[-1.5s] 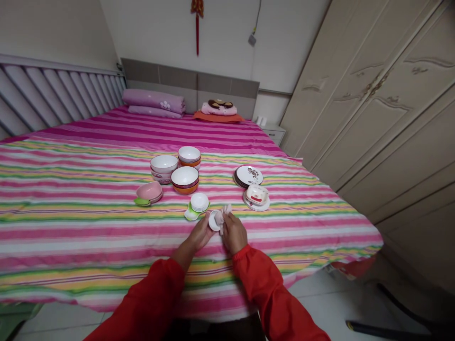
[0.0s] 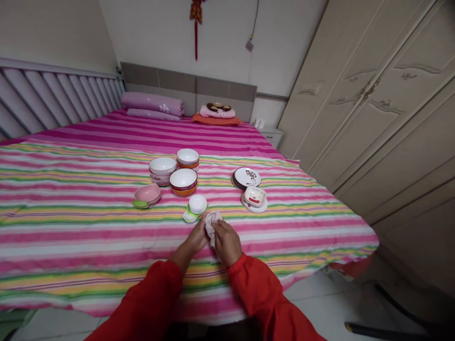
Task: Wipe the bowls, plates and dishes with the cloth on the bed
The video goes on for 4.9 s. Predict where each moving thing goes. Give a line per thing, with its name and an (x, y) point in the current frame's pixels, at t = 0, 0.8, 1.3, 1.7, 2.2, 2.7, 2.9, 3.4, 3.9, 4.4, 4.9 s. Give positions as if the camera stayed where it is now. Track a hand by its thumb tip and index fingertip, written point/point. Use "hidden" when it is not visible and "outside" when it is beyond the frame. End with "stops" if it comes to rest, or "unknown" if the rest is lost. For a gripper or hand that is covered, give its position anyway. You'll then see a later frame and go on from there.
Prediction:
pale wiping cloth: (213, 226) (213, 224) (212, 223) (225, 232) (228, 221) (217, 213) (225, 225) (213, 214) (223, 226) (221, 224) (212, 223)
left hand: (210, 212)/(218, 214) (207, 211)/(218, 214) (208, 211)/(219, 212) (213, 216)/(217, 215) (217, 222)/(218, 217) (216, 222)/(216, 218) stops
right hand: (216, 231)/(208, 223) (213, 233)/(207, 225) (212, 236)/(209, 221) (221, 224)/(219, 219) (228, 217)/(227, 210) (221, 219)/(214, 212) (227, 222)/(220, 216) (212, 226)/(205, 215) (226, 225)/(221, 216) (223, 227)/(219, 216) (215, 215)/(210, 214)

